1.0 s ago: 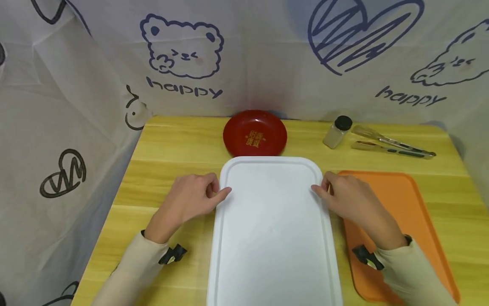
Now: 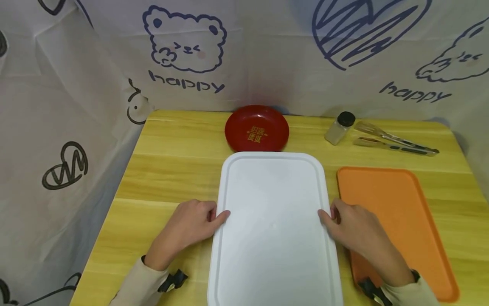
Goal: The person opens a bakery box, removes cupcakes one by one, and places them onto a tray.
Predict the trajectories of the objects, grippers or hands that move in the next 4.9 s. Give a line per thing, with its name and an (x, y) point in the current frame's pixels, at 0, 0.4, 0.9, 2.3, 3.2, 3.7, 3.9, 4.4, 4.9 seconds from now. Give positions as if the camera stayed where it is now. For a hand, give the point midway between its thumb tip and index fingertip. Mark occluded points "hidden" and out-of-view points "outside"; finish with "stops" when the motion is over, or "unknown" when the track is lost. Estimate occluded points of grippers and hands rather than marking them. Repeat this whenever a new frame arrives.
white plastic box lid: (274, 226) (272, 226) (255, 221) (171, 212) (152, 218) (153, 222) (151, 222) (151, 223) (148, 225)
left hand: (219, 214) (219, 212) (203, 210) (127, 201) (122, 204) (121, 204) (120, 204) (118, 203) (122, 198)
right hand: (320, 213) (320, 212) (307, 211) (222, 186) (205, 195) (194, 204) (191, 205) (189, 206) (191, 198)

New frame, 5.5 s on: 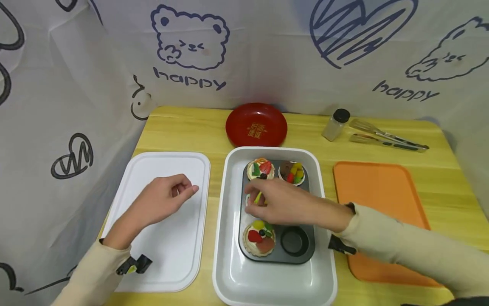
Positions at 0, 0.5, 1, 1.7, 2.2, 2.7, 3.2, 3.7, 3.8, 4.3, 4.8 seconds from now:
cream cupcake with strawberry and wafer: (259, 238) (259, 238) (259, 238) (261, 237) (259, 236) (259, 236) (258, 235) (260, 233) (261, 232) (278, 216) (330, 174)
left hand: (196, 190) (225, 194) (226, 190) (228, 188) (227, 188) (227, 187) stops
right hand: (243, 201) (264, 229) (260, 235) (260, 233) (253, 232) (255, 233) (260, 231) (259, 222) (260, 222) (277, 213) (327, 177)

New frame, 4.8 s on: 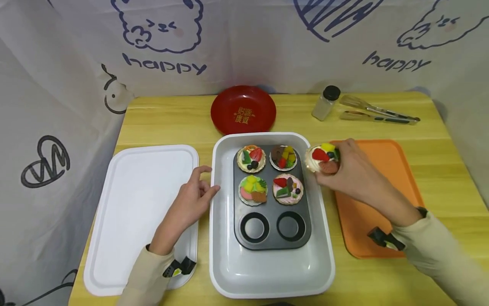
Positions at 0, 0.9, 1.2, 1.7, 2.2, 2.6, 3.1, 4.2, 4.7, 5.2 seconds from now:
cream cupcake with strawberry and wafer: (322, 159) (393, 142) (397, 145) stops
right hand: (318, 162) (379, 148) (385, 149) (386, 151) (387, 152) (383, 143) (318, 144) (277, 185) stops

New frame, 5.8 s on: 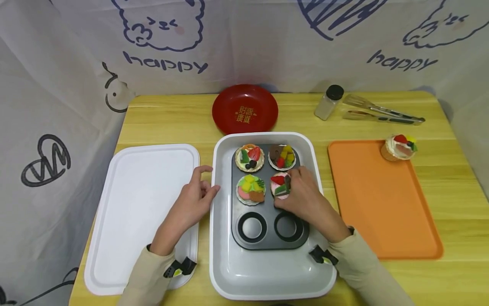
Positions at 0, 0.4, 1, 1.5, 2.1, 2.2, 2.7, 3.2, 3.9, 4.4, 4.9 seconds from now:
pink frosted cupcake with strawberry: (283, 186) (284, 183) (298, 174) (344, 148) (355, 142) (355, 142) (353, 148) stops
right hand: (280, 185) (280, 183) (294, 173) (335, 147) (346, 143) (347, 144) (346, 148) (346, 149) (339, 140) (283, 152) (249, 178)

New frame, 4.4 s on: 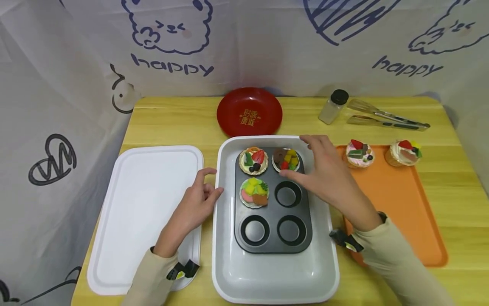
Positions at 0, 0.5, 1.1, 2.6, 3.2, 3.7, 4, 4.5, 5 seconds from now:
pale green cupcake with yellow fruit: (254, 193) (254, 193) (253, 192) (266, 182) (345, 169) (409, 178) (417, 186) stops
right hand: (288, 155) (253, 181) (247, 187) (265, 180) (337, 167) (391, 182) (401, 188) (402, 189) (409, 185)

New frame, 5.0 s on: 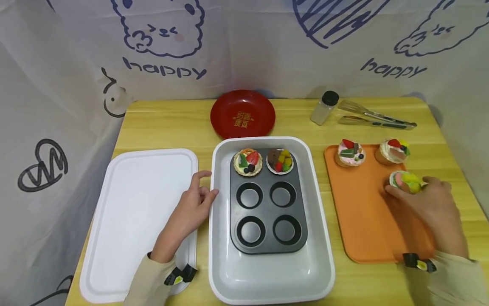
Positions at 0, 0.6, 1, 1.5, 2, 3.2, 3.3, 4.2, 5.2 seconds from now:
chocolate cupcake with mixed fruit: (280, 162) (280, 162) (280, 162) (280, 162) (279, 161) (279, 160) (279, 160) (285, 156) (353, 171)
right hand: (398, 182) (363, 160) (305, 158) (276, 154) (275, 161) (276, 162) (276, 162) (281, 156) (341, 169)

